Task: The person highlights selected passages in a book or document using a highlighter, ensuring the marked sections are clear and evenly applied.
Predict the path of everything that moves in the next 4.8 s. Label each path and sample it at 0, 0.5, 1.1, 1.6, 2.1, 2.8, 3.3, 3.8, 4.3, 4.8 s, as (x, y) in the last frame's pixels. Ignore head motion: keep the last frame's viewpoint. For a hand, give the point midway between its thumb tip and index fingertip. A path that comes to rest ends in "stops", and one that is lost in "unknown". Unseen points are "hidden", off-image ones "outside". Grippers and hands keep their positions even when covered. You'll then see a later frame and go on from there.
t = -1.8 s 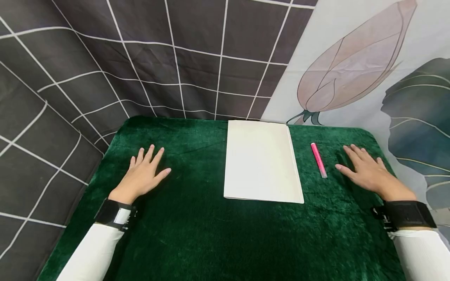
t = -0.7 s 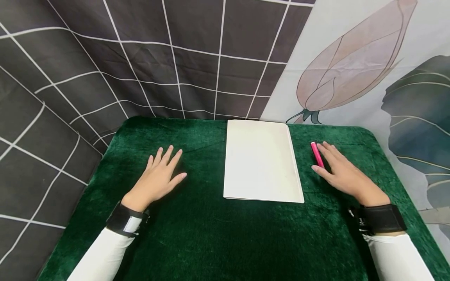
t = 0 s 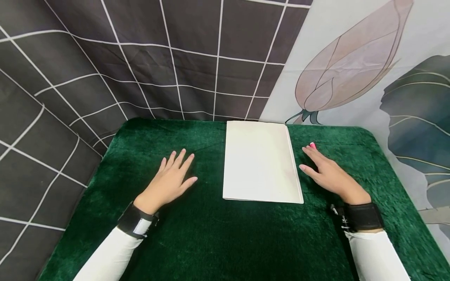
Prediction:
left hand: (197, 167) (206, 167) (225, 173) (244, 179) (261, 190) (263, 192) (264, 191) (264, 189) (263, 186) (262, 185)
right hand: (305, 157) (301, 159) (299, 159) (300, 162) stops

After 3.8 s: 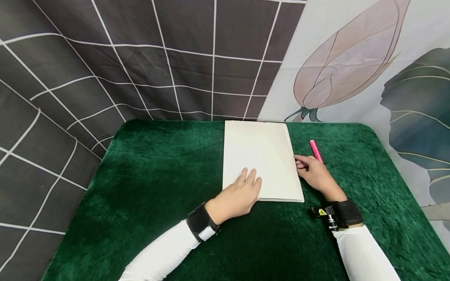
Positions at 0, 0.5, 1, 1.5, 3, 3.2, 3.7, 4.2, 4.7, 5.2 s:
beige folder with papers: (260, 160) (261, 157) (261, 154) (258, 151) (243, 157) (241, 157) (231, 157) (226, 157) stops
left hand: (263, 188) (262, 186) (261, 185) (254, 175) (226, 162) (217, 158) (194, 154) (175, 152) (162, 152) (151, 166)

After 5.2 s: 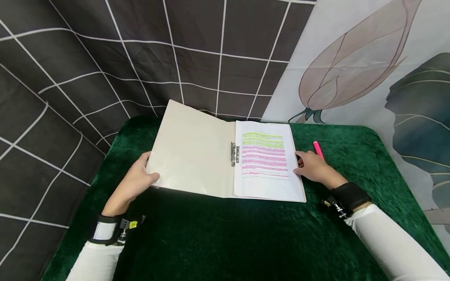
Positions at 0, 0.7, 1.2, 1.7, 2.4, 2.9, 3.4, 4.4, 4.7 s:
pink highlighter: (319, 151) (319, 151) (319, 151) (319, 151) (319, 151) (320, 157) (319, 156) (303, 148) (297, 146)
translucent highlighter cap: hidden hidden hidden hidden (326, 173) (326, 172) (325, 171) (302, 167) (294, 166)
left hand: (156, 163) (165, 173) (170, 175) (172, 177) (173, 177) (173, 176) (173, 176) (184, 157) (203, 151)
right hand: (299, 162) (297, 162) (297, 163) (297, 163) (317, 146) (325, 151) (324, 151) (305, 146) (299, 145)

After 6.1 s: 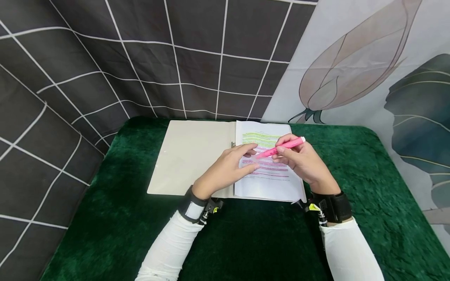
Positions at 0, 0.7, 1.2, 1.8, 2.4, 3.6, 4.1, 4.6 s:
pink highlighter: (280, 148) (278, 151) (275, 155) (277, 161) (280, 160) (281, 158) (307, 148) (312, 144)
translucent highlighter cap: (257, 157) (252, 158) (250, 157) (250, 160) (252, 158) (251, 157) (233, 148) (225, 147)
left hand: (262, 156) (263, 159) (261, 157) (262, 161) (262, 161) (260, 160) (242, 149) (240, 146)
right hand: (281, 147) (274, 152) (267, 156) (268, 161) (269, 161) (270, 158) (296, 145) (301, 141)

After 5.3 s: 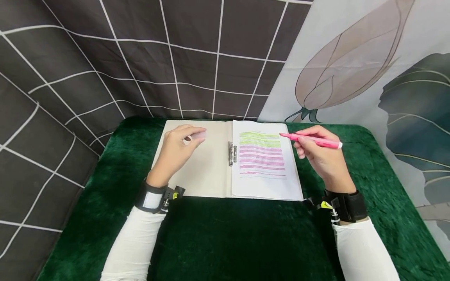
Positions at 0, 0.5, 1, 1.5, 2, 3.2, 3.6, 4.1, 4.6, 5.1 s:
pink highlighter: (312, 140) (301, 141) (297, 143) (294, 145) (292, 150) (285, 155) (279, 162) (275, 167) (268, 172) (266, 172)
translucent highlighter cap: (195, 137) (174, 134) (163, 136) (152, 140) hidden (149, 145) stops
left hand: (208, 134) (185, 131) (169, 134) (156, 139) (152, 145) (233, 172) (246, 175) (247, 182) (247, 182) unknown
right hand: (302, 137) (293, 139) (288, 141) (286, 144) (284, 149) (278, 153) (272, 160) (268, 166) (261, 172) (260, 173)

